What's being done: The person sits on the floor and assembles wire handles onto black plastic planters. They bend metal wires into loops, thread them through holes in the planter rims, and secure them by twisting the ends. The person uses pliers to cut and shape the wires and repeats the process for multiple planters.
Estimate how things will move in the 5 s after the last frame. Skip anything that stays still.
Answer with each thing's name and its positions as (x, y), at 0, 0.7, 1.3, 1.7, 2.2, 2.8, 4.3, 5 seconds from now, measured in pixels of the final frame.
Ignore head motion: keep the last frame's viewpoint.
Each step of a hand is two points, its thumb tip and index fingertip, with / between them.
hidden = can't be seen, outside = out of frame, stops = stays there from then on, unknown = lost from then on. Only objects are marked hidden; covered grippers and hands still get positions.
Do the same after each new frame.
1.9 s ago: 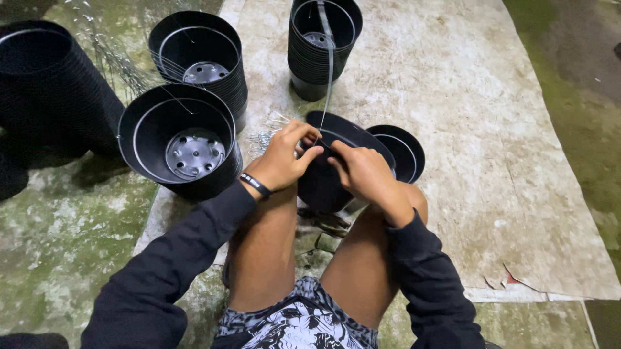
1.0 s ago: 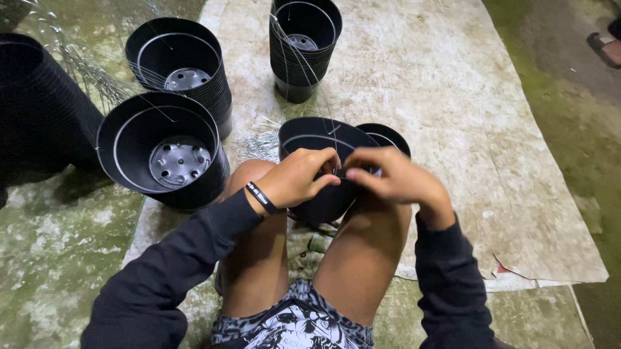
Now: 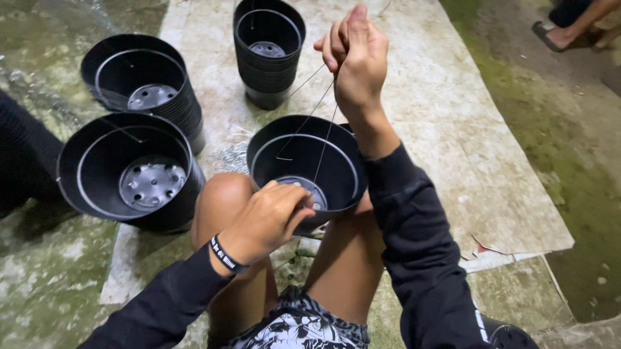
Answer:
black plastic planter: (307, 173) (308, 173) (307, 171) (307, 169) (309, 168) (306, 147) (303, 193) (301, 193)
three-strand wire hanger: (330, 82) (331, 84) (325, 78) (322, 79) (330, 76) (332, 64) (293, 80) (281, 91)
left hand: (312, 215)/(306, 205) (305, 223)/(301, 213) (313, 216)/(300, 205) (309, 212)/(299, 205) (317, 208)/(307, 202) (321, 184)/(312, 177) (323, 187)/(322, 179) (323, 189)/(318, 185)
right hand: (359, 10)/(343, 52) (357, 20)/(339, 54) (348, 6)/(333, 46) (344, 8)/(332, 47) outside/(349, 35) (351, 36)/(344, 36) (333, 160)/(331, 163) (328, 176)/(326, 174)

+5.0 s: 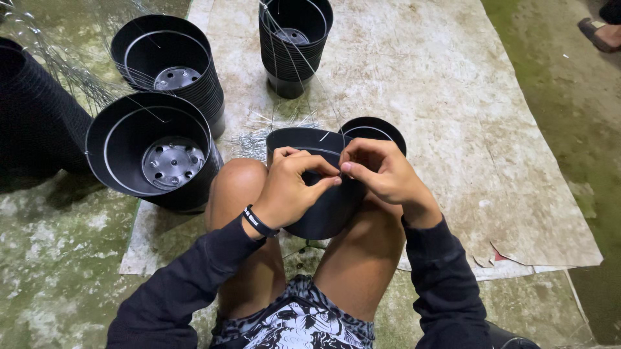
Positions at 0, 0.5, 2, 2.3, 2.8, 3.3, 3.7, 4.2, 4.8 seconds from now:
black plastic planter: (315, 183) (317, 183) (359, 89) (363, 78) (357, 70) (342, 132) (363, 141) (306, 145) (322, 180)
three-strand wire hanger: (303, 78) (303, 76) (291, 17) (278, 30) (270, 37) (302, 55) (316, 40) (341, 42) (399, 77)
left hand: (337, 181)/(333, 176) (330, 184)/(340, 178) (326, 101)/(320, 97) (321, 102)/(315, 110) (313, 100)/(308, 110) (291, 96)/(286, 100) (301, 109)/(313, 117) (319, 134)/(312, 126) (346, 183)/(342, 168)
right hand: (344, 168)/(342, 166) (338, 157)/(341, 160) (336, 125)/(343, 123) (337, 122)/(338, 122) (327, 121)/(328, 121) (390, 90)/(388, 106) (431, 92)/(419, 114) (390, 91)/(387, 86) (353, 149)/(351, 150)

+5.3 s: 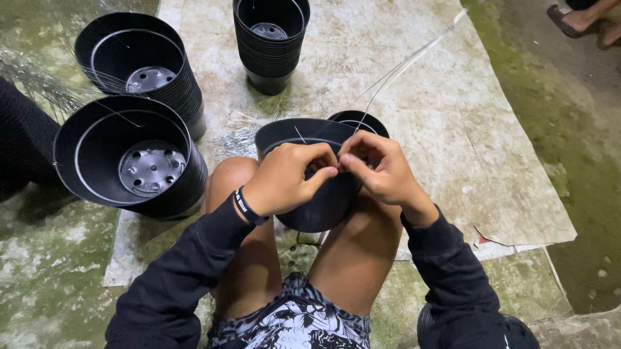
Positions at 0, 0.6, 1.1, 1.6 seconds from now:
left hand: (334, 171)/(333, 166) (337, 170)/(329, 165) (336, 176)/(331, 173) (326, 186)/(336, 174)
right hand: (344, 159)/(343, 158) (342, 156)/(342, 155) (340, 154)/(340, 157) (333, 152)/(335, 154)

